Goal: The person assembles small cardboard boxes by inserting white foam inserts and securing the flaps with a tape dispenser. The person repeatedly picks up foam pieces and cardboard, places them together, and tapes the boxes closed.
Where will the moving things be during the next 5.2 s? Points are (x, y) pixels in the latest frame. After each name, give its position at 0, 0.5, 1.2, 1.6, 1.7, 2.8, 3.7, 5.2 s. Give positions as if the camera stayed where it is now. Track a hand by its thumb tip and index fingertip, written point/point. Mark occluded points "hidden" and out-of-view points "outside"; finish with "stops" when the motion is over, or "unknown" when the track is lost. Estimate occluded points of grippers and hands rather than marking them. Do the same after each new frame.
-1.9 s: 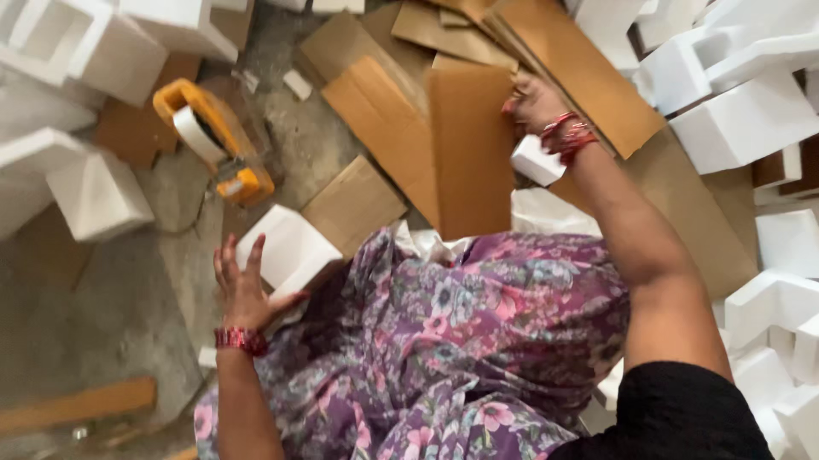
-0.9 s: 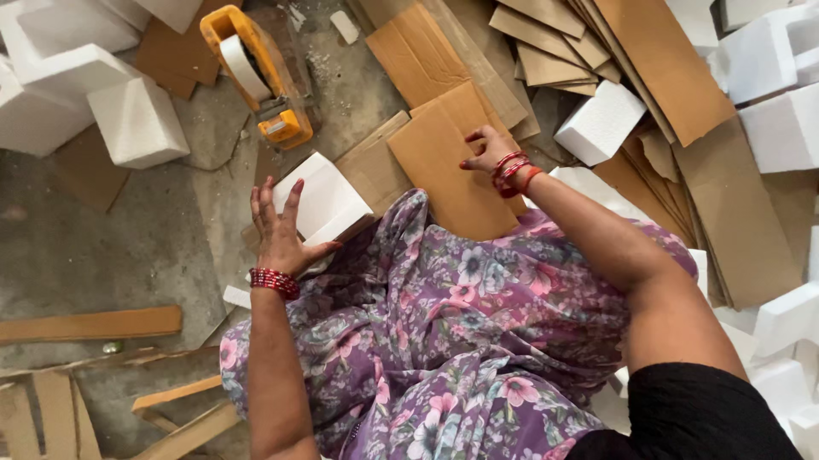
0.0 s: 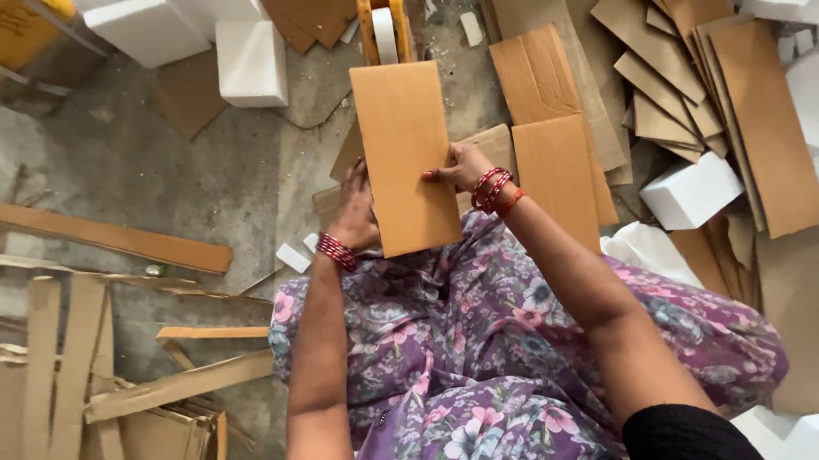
white U-shaped foam insert: hidden hidden hidden (414, 220) (413, 220) (413, 224) (418, 222) (409, 196)
orange-brown cardboard sheet: (406, 157) (406, 168) (404, 175) (409, 178) (410, 179) (406, 190) stops
folded tan cardboard wrapper: hidden hidden (431, 276) (425, 261) stops
left hand: (391, 214)/(387, 170) (389, 182)/(367, 161) (394, 193)/(368, 159) (381, 179)/(359, 152) (378, 177)/(360, 153) (366, 162)/(368, 162) (373, 174)/(379, 159) (373, 176)/(372, 158)
right hand: (426, 173)/(430, 162) (428, 185)/(427, 167) (427, 191)/(428, 184) (441, 188)/(446, 186) (478, 197)/(475, 191) (419, 194)/(420, 181) (408, 192)/(419, 175) (451, 153)/(449, 126)

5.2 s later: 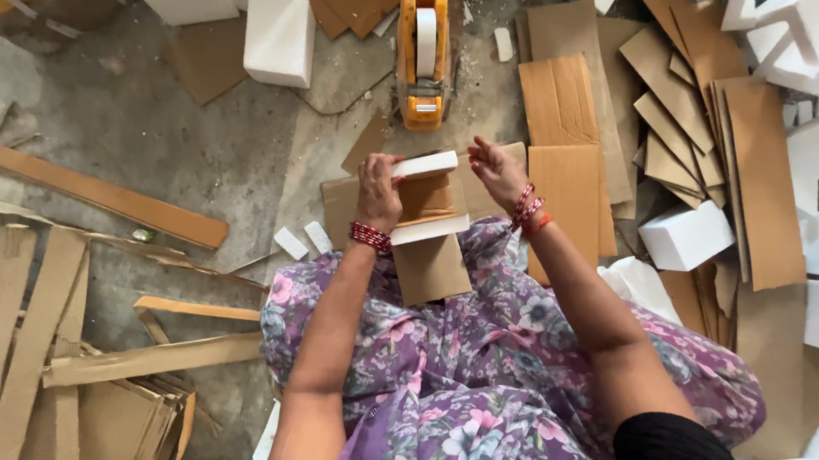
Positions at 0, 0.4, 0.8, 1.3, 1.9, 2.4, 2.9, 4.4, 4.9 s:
left hand: (396, 180)/(398, 163) (394, 185)/(411, 158) (394, 189)/(409, 160) (392, 190)/(411, 163) (408, 182)/(407, 167) (406, 183)/(408, 167) (407, 177)/(418, 161) (405, 180)/(426, 155) (397, 183)/(422, 160)
right hand: (470, 168)/(471, 142) (454, 182)/(449, 158) (434, 251)/(419, 215) (434, 244)/(425, 219) (430, 181)/(422, 161) (430, 178)/(424, 156) (443, 91)/(451, 95) (445, 172)/(454, 161) (455, 124)/(447, 129)

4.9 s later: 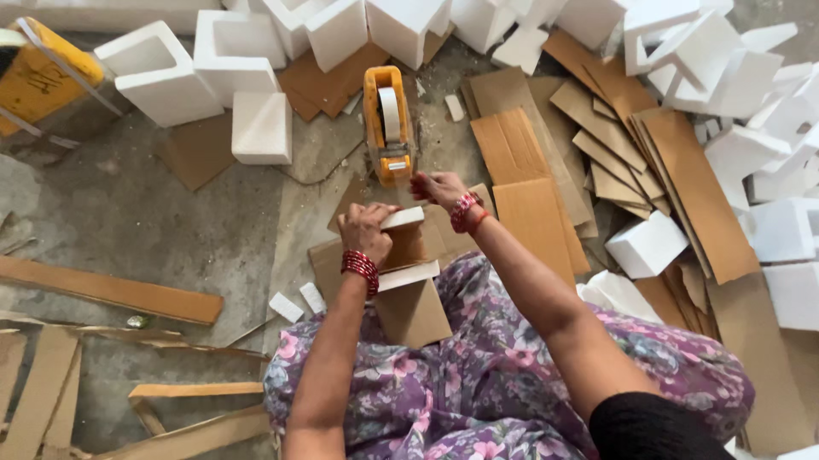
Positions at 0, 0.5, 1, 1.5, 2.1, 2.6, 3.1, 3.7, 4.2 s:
white U-shaped foam insert: (406, 248) (410, 253) (412, 252) (412, 260) (423, 245) (421, 256) (427, 242) (424, 256) (433, 251)
orange-brown cardboard sheet: (406, 247) (411, 251) (416, 249) (415, 259) (419, 243) (416, 245) (412, 238) (409, 255) (429, 248)
folded tan cardboard wrapper: (413, 313) (416, 319) (417, 318) (418, 327) (417, 316) (417, 315) (419, 311) (422, 326) (430, 319)
left hand: (378, 234)/(397, 210) (384, 237)/(394, 219) (383, 237)/(394, 219) (387, 242)/(396, 224) (395, 223)/(394, 205) (397, 225)/(403, 204) (391, 226)/(404, 204) (410, 234)/(403, 216) (411, 235)/(403, 214)
right hand: (421, 178)/(415, 183) (403, 184)/(404, 189) (423, 218)/(426, 210) (412, 239)/(411, 216) (408, 164)/(409, 152) (414, 207)/(417, 215) (415, 247)/(427, 253) (424, 252)/(423, 251) (395, 178)/(396, 187)

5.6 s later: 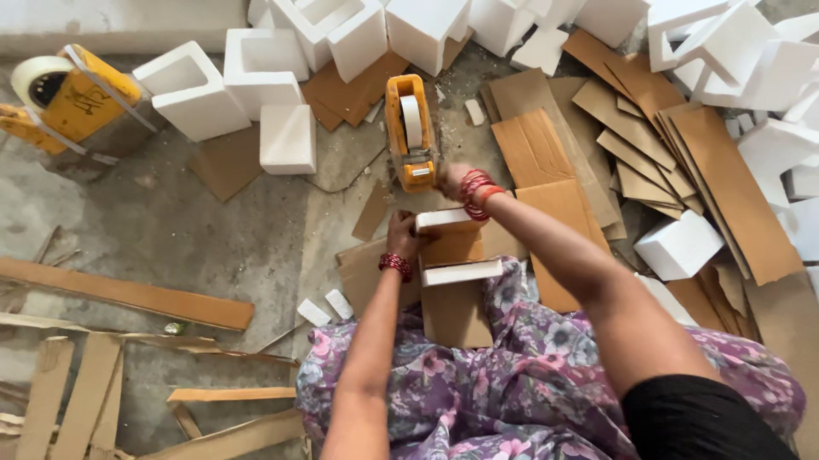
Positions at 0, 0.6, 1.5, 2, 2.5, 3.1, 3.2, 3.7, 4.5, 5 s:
white U-shaped foam insert: (456, 248) (460, 246) (449, 246) (441, 245) (429, 244) (425, 240) (424, 240) (427, 247) (431, 251) (426, 259)
orange-brown cardboard sheet: (452, 245) (459, 240) (444, 237) (437, 252) (425, 243) (422, 242) (421, 241) (424, 248) (430, 252) (427, 258)
folded tan cardboard wrapper: (456, 314) (460, 310) (432, 285) hidden hidden hidden hidden hidden (431, 294) hidden
left hand: (439, 236)/(424, 220) (444, 229)/(434, 212) (399, 259)/(402, 258) (405, 256)/(398, 224) (393, 235)/(411, 205) (401, 225)/(412, 201) (398, 227)/(412, 201) (405, 229)/(419, 207) (405, 235)/(421, 214) (399, 243)/(416, 221)
right hand: (440, 190)/(444, 188) (422, 212)/(421, 196) (459, 213)/(456, 212) (481, 240)/(487, 247) (432, 214)/(425, 195) (433, 208)/(428, 194) (434, 176)/(435, 173) (443, 206)/(448, 205) (445, 227)/(452, 219) (440, 178)/(434, 186)

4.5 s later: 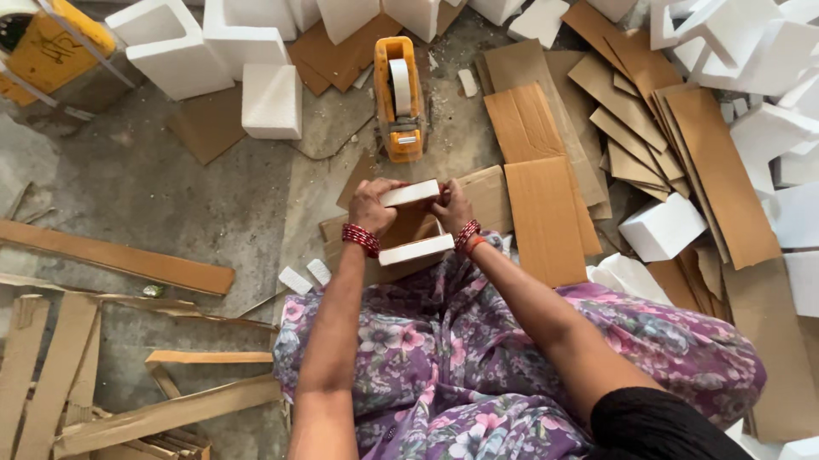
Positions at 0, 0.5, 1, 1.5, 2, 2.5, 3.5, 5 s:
white U-shaped foam insert: (413, 224) (407, 232) (412, 234) (409, 237) (443, 228) (443, 226) (441, 226) (449, 230)
orange-brown cardboard sheet: (412, 225) (409, 231) (411, 233) (408, 237) (435, 228) (426, 227) (426, 228) (444, 229)
left hand: (387, 206)/(403, 185) (380, 214)/(398, 193) (382, 217)/(405, 193) (382, 217)/(399, 197) (425, 207)/(423, 178) (417, 207)/(427, 183) (419, 207)/(419, 186) (432, 217)/(427, 186)
right hand: (429, 200)/(436, 192) (425, 149)/(419, 158) (406, 172)/(406, 175) (429, 167)/(424, 169) (415, 126)/(424, 138) (435, 225)/(437, 231) (438, 220)/(433, 210) (439, 195)/(443, 183)

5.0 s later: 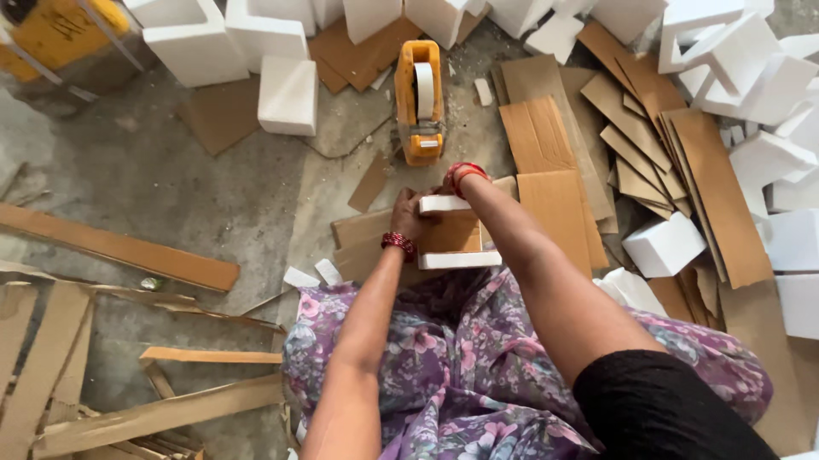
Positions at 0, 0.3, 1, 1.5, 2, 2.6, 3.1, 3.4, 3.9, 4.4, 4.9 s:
white U-shaped foam insert: (454, 234) (451, 231) (446, 203) (441, 205) (442, 200) (447, 206) (442, 211) (441, 215) (448, 237) (478, 291) (461, 272)
orange-brown cardboard sheet: (449, 233) (446, 230) (447, 217) (441, 219) (438, 216) (446, 213) (442, 226) (441, 227) (448, 247) (472, 310) (461, 290)
folded tan cardboard wrapper: hidden hidden hidden hidden hidden hidden hidden hidden hidden (457, 256) (439, 240)
left hand: (438, 220)/(435, 189) (435, 221)/(426, 202) (417, 209)/(407, 184) (418, 201)/(410, 175) (424, 195)/(418, 172) (426, 200)/(425, 180) (418, 208)/(419, 188) (422, 211)/(415, 190) (426, 231)/(423, 211) (459, 296)/(462, 295) (437, 270)/(436, 260)
right hand: (444, 199)/(448, 187) (431, 183)/(434, 164) (471, 232)/(479, 209) (426, 126)/(431, 129) (449, 212)/(448, 202) (427, 207)/(431, 196) (449, 171)/(447, 167) (419, 142)/(416, 145) (419, 207)/(422, 198) (445, 213)/(452, 188) (460, 193)/(458, 175)

